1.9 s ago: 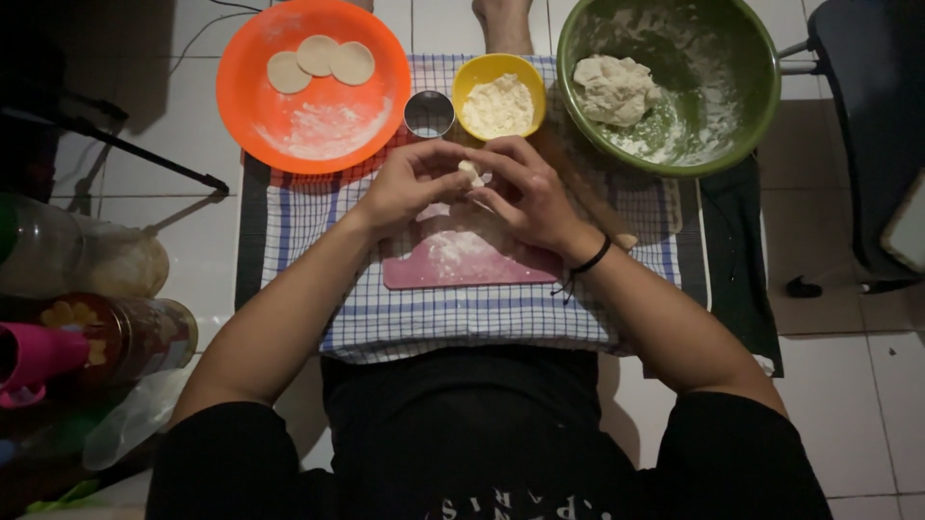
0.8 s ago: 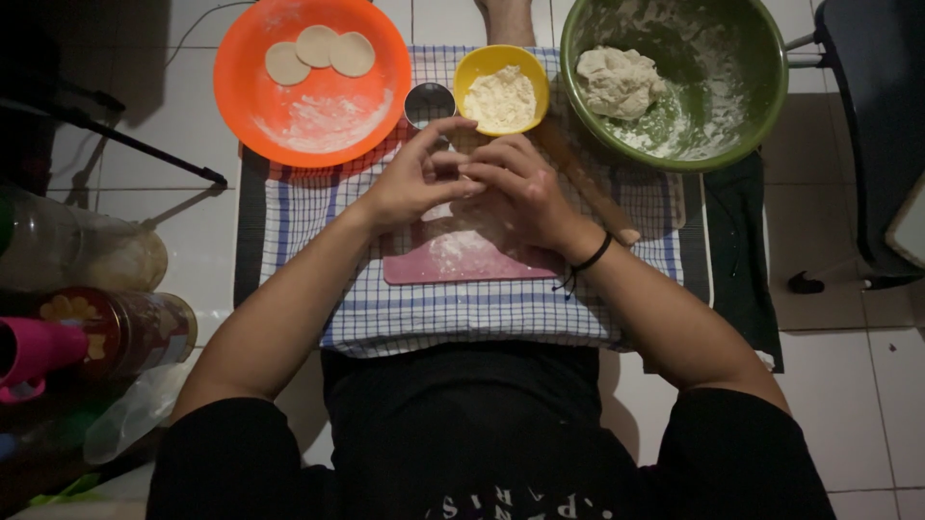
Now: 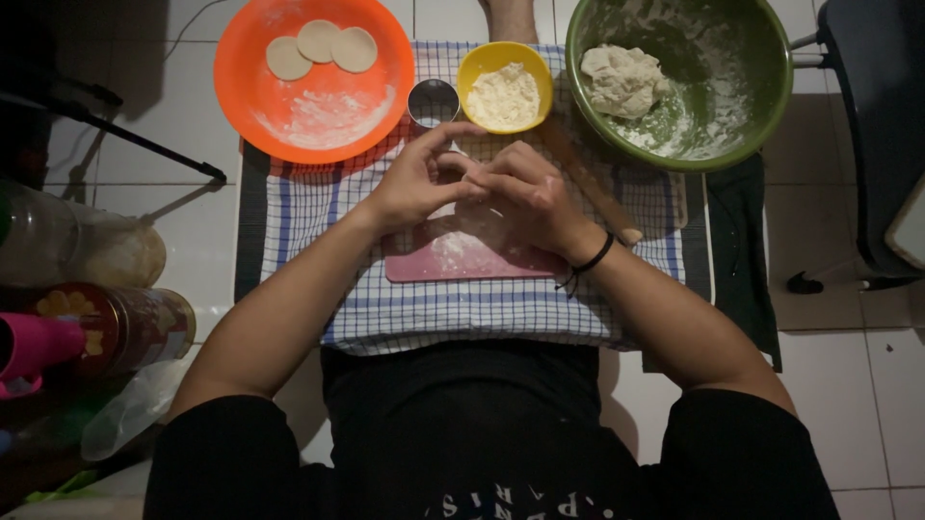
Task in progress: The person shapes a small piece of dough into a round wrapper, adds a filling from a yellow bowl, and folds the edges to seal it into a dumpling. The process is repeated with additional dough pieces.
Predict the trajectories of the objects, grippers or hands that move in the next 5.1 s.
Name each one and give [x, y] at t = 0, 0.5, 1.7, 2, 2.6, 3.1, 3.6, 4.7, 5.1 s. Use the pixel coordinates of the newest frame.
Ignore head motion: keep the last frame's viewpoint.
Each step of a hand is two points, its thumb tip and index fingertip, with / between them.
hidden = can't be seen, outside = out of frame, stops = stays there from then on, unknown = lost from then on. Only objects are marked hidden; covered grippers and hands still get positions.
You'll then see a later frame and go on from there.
left hand: [483, 194]/[484, 122] [483, 179]/[482, 121] [476, 166]/[474, 135] [480, 164]/[477, 140] [470, 148]/[477, 131] [476, 159]/[476, 133] [478, 170]/[475, 151] [481, 168]/[478, 138] [479, 167]/[478, 139]
right hand: [471, 193]/[468, 183] [481, 198]/[474, 152] [485, 171]/[478, 159] [486, 169]/[477, 150] [482, 168]/[477, 143] [478, 178]/[472, 146] [483, 176]/[479, 168] [479, 175]/[477, 157] [483, 167]/[484, 147]

